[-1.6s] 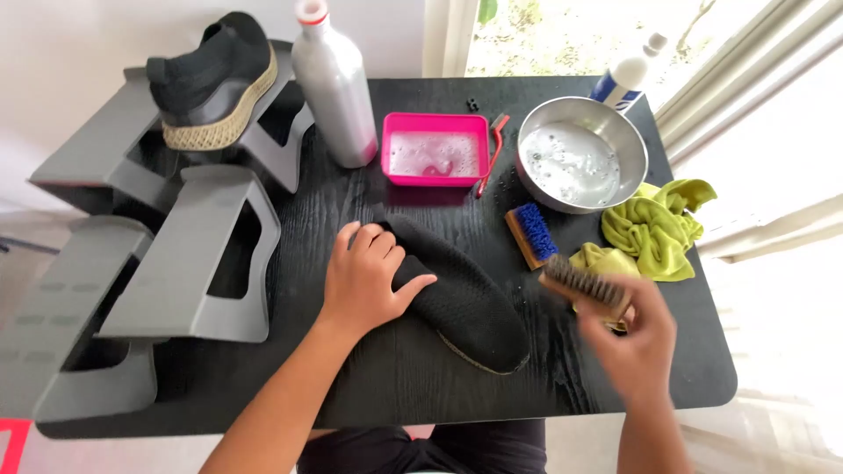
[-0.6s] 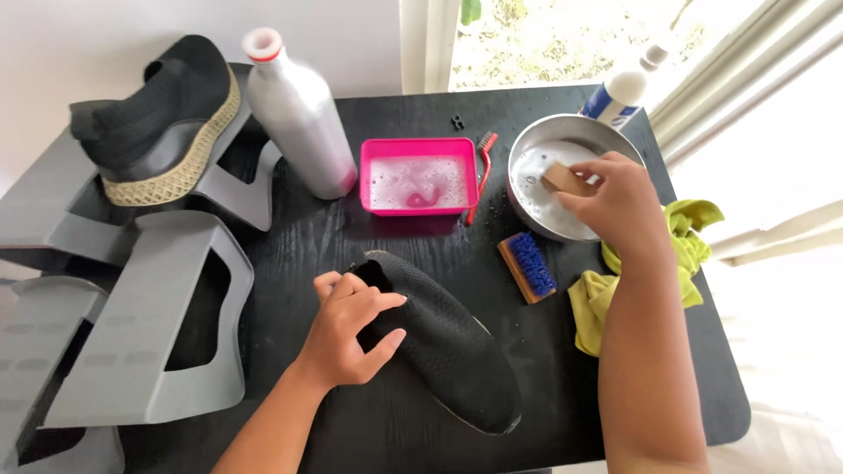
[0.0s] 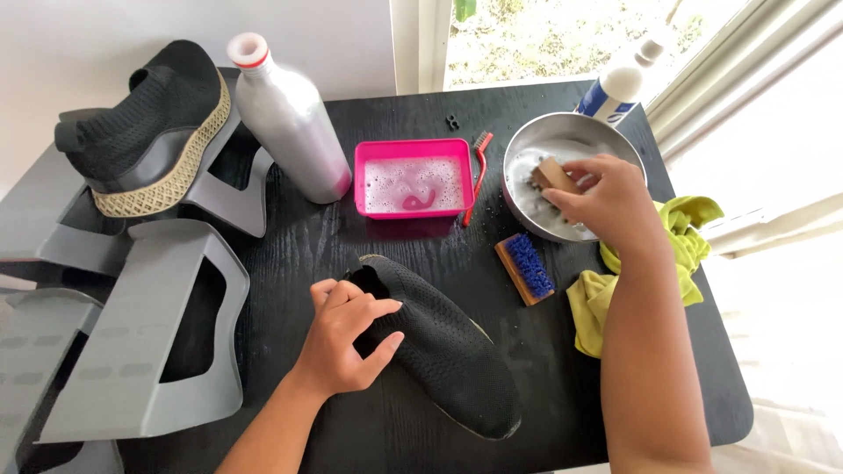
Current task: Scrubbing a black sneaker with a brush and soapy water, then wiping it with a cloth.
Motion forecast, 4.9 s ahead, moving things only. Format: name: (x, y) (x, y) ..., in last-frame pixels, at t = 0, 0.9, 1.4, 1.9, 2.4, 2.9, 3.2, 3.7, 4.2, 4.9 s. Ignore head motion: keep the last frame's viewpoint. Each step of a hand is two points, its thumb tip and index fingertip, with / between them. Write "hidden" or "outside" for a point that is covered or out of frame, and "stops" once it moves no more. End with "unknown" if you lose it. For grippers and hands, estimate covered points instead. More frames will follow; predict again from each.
wooden brush with dark bristles: (553, 178) (572, 161) (600, 150) (586, 160) (590, 153) (556, 190) (586, 161) (581, 161) (584, 153) (594, 152)
right hand: (549, 194)/(555, 176) (575, 168)/(582, 144) (605, 147)/(622, 133) (575, 160)/(596, 132) (573, 170)/(588, 139) (554, 210)/(551, 177) (574, 183)/(589, 153) (566, 182)/(583, 149) (571, 170)/(593, 141) (575, 171)/(591, 132)

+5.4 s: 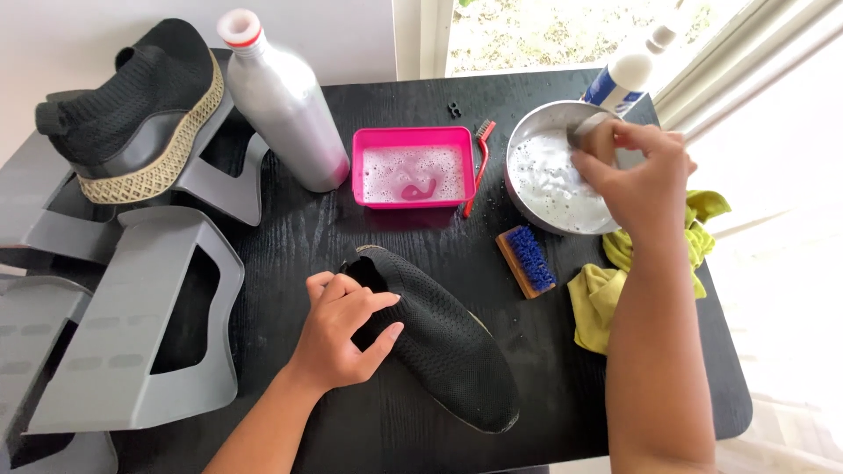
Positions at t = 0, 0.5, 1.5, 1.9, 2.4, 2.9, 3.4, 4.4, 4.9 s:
wooden brush with dark bristles: (594, 138) (583, 141) (529, 133) (403, 162) (408, 170) (396, 177) (412, 146) (418, 147) (423, 150)
black knit sneaker: (437, 340) (437, 339) (429, 347) (424, 353) (424, 351) (420, 352) (421, 350) (417, 355) (416, 357)
left hand: (398, 324)/(397, 306) (398, 324)/(395, 307) (394, 320)/(394, 304) (386, 317)/(390, 303) (389, 318)/(390, 303) (385, 318)/(389, 304) (385, 317)/(392, 303) (381, 321)/(387, 308) (382, 327)/(382, 318)
right hand: (574, 159)/(591, 151) (567, 163)/(579, 127) (514, 145)/(536, 94) (403, 181)/(390, 168) (416, 186)/(401, 160) (407, 188)/(396, 160) (410, 164)/(404, 132) (416, 166)/(416, 127) (423, 161)/(430, 115)

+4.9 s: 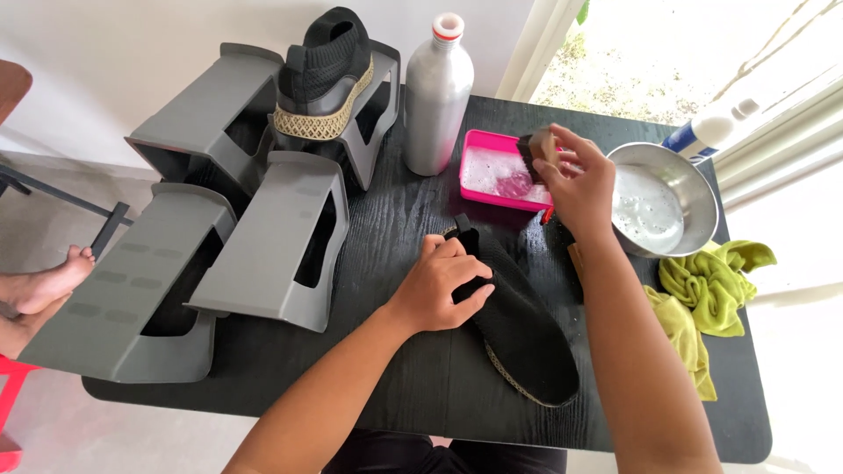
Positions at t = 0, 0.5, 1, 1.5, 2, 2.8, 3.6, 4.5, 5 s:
wooden brush with dark bristles: (537, 154) (534, 160) (554, 143) (531, 151) (523, 152) (567, 161) (535, 271) (514, 280) (519, 281)
black knit sneaker: (515, 317) (517, 318) (516, 317) (516, 316) (515, 316) (507, 323) (504, 282) (521, 279) (507, 282)
left hand: (489, 287)/(489, 280) (490, 285)/(491, 279) (490, 285)/(491, 279) (490, 285)/(491, 279) (489, 286)/(492, 277) (479, 328)/(465, 304) (491, 298)/(512, 247) (444, 234)/(500, 280) (437, 240)/(504, 268)
right hand: (535, 163)/(552, 126) (534, 171)/(551, 136) (545, 156)/(569, 119) (530, 173)/(538, 147) (518, 177)/(534, 148) (560, 174)/(578, 143) (528, 283)/(533, 244) (499, 293)/(507, 267) (502, 293)/(512, 266)

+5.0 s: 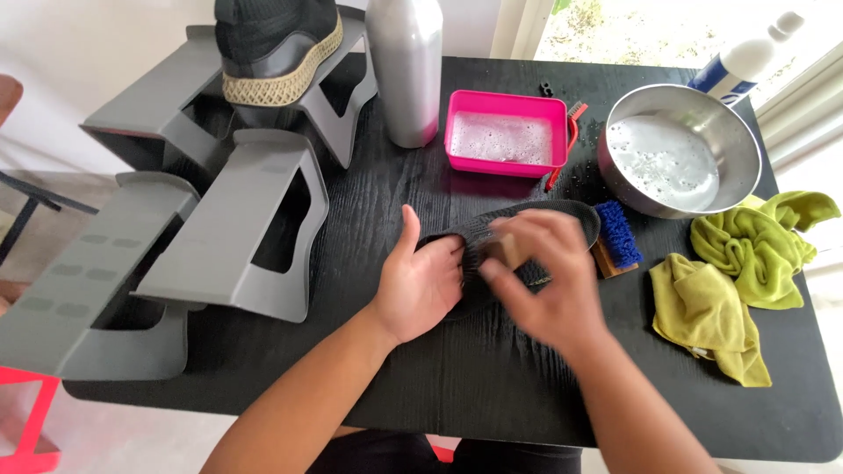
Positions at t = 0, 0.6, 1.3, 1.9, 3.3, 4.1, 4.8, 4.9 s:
wooden brush with dark bristles: (504, 249) (507, 232) (516, 238) (500, 249) (492, 253) (517, 234) (505, 243) (522, 235)
left hand: (408, 208)/(491, 237) (408, 200)/(497, 238) (408, 194)/(494, 244) (410, 204)/(489, 244) (410, 207)/(474, 249) (408, 199)/(501, 231) (409, 204)/(497, 235) (408, 200)/(502, 230)
right hand: (485, 265)/(495, 232) (477, 250)/(496, 209) (489, 250)/(509, 212) (481, 261)/(493, 224) (471, 267)/(482, 232) (497, 245)/(509, 213) (485, 257)/(494, 223) (502, 244)/(511, 213)

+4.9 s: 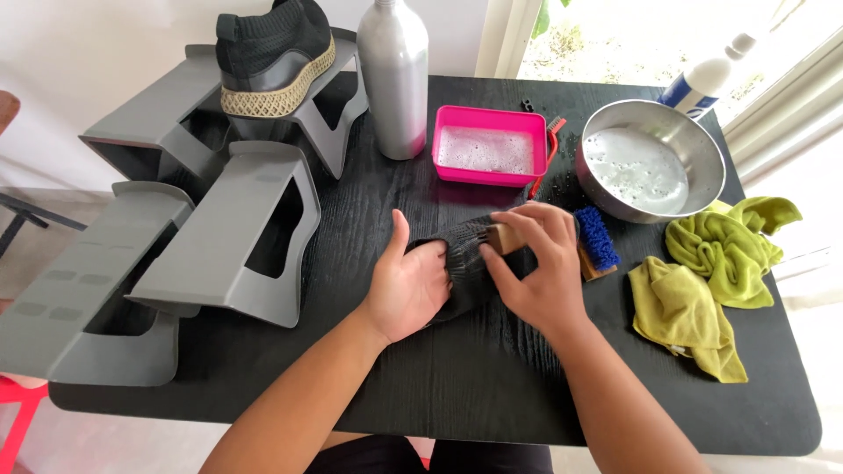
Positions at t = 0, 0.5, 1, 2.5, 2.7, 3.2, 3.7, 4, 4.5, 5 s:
wooden brush with dark bristles: (504, 237) (475, 262) (483, 250) (497, 248) (468, 278) (497, 248) (477, 267) (498, 250) (471, 263) (486, 240)
left hand: (396, 205)/(486, 234) (401, 215)/(476, 242) (399, 214)/(478, 241) (395, 210)/(484, 240) (402, 224)/(461, 261) (397, 209)/(483, 240) (401, 226)/(470, 249) (396, 207)/(485, 237) (398, 211)/(473, 249) (399, 211)/(478, 247)
right hand: (486, 246)/(493, 217) (458, 274)/(466, 239) (466, 266)/(470, 234) (480, 257)/(488, 227) (444, 296)/(449, 263) (477, 259)/(485, 228) (460, 282)/(467, 252) (480, 262)/(488, 233) (451, 279)/(460, 243) (468, 254)/(478, 221)

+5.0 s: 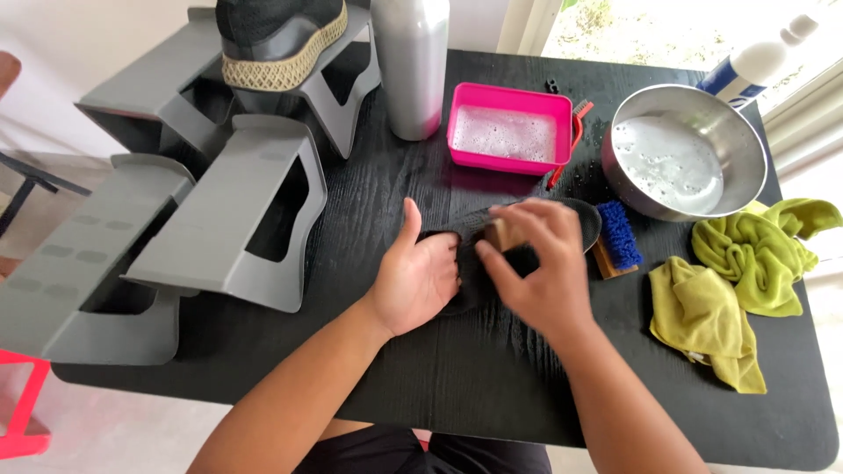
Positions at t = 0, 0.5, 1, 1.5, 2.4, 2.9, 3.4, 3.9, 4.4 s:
wooden brush with dark bristles: (502, 233) (495, 246) (477, 260) (495, 248) (478, 266) (485, 254) (489, 259) (502, 253) (489, 258)
left hand: (410, 198)/(493, 240) (411, 198)/(494, 237) (411, 204)/(476, 245) (409, 199)/(493, 235) (412, 208)/(467, 255) (412, 194)/(475, 242) (411, 185)/(465, 251) (412, 191)/(490, 239) (413, 199)/(483, 244)
right hand: (481, 247)/(494, 212) (473, 260)/(487, 223) (455, 275)/(465, 235) (473, 261)/(486, 223) (455, 284)/(462, 248) (464, 269)/(475, 230) (466, 272)/(480, 233) (476, 265)/(493, 229) (465, 272)/(481, 235)

